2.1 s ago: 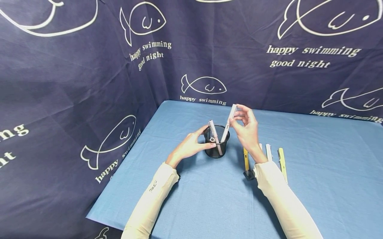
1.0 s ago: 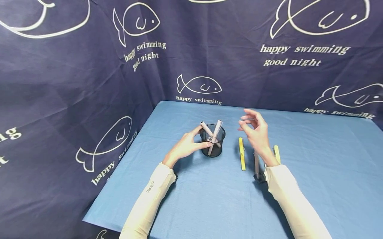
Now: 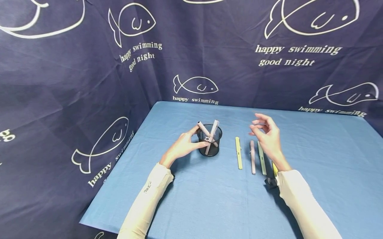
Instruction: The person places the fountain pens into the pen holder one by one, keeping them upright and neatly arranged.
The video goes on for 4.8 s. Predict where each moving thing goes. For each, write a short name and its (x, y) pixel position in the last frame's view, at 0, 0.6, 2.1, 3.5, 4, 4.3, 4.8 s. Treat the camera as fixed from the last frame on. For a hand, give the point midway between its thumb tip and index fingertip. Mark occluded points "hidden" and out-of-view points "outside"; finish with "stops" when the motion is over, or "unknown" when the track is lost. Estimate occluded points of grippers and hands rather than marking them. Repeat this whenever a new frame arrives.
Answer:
right hand: (257, 120) (263, 123) (278, 128) (288, 134) (288, 136) (286, 138) (283, 142)

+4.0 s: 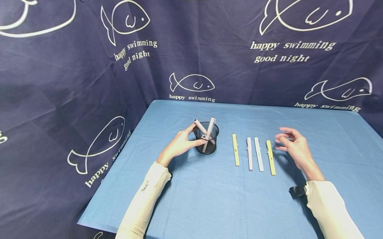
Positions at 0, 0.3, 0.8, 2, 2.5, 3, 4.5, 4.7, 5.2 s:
right hand: (284, 133) (282, 134) (279, 138) (274, 143) (272, 144) (271, 145) (273, 147) (273, 147) (275, 141)

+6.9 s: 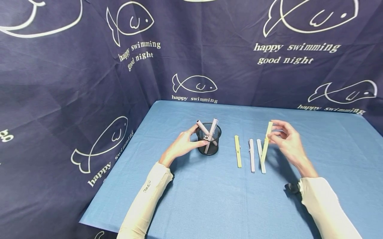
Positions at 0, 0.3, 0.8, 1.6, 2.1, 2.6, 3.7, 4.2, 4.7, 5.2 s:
yellow fountain pen: (266, 143) (264, 141) (260, 139) (256, 136) (253, 135) (250, 133) (243, 131) (241, 130) (239, 129) (236, 128)
right hand: (272, 129) (270, 127) (267, 125) (263, 122) (259, 121) (256, 119) (249, 117) (247, 116) (245, 115) (243, 115)

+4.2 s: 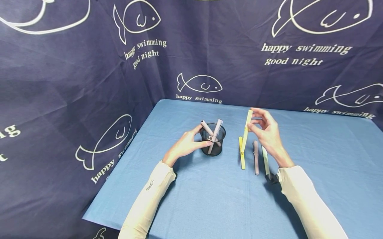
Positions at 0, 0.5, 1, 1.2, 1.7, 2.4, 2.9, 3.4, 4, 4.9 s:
yellow fountain pen: (246, 131) (244, 130) (242, 130) (241, 130) (240, 128) (237, 126) (234, 125) (232, 123) (230, 122) (228, 119)
right hand: (253, 117) (251, 117) (249, 116) (248, 115) (247, 114) (244, 112) (241, 111) (239, 109) (238, 107) (236, 105)

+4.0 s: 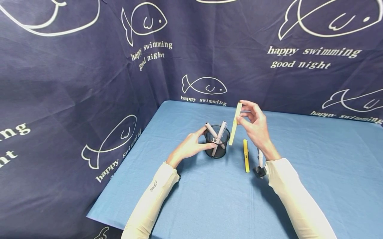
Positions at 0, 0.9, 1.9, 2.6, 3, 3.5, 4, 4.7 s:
yellow fountain pen: (235, 124) (233, 121) (232, 121) (229, 124) (222, 139) stops
right hand: (243, 110) (241, 108) (240, 108) (239, 110) (239, 111) (242, 112) (249, 114) (262, 116)

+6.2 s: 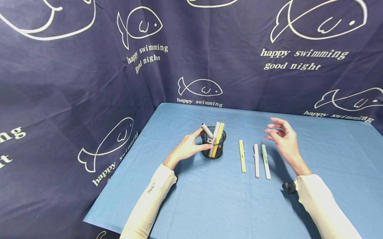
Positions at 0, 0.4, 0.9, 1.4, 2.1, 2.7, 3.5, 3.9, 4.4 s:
right hand: (273, 124) (275, 128) (276, 131) (277, 133) (278, 135) (276, 139) (276, 143) (275, 144) (273, 145)

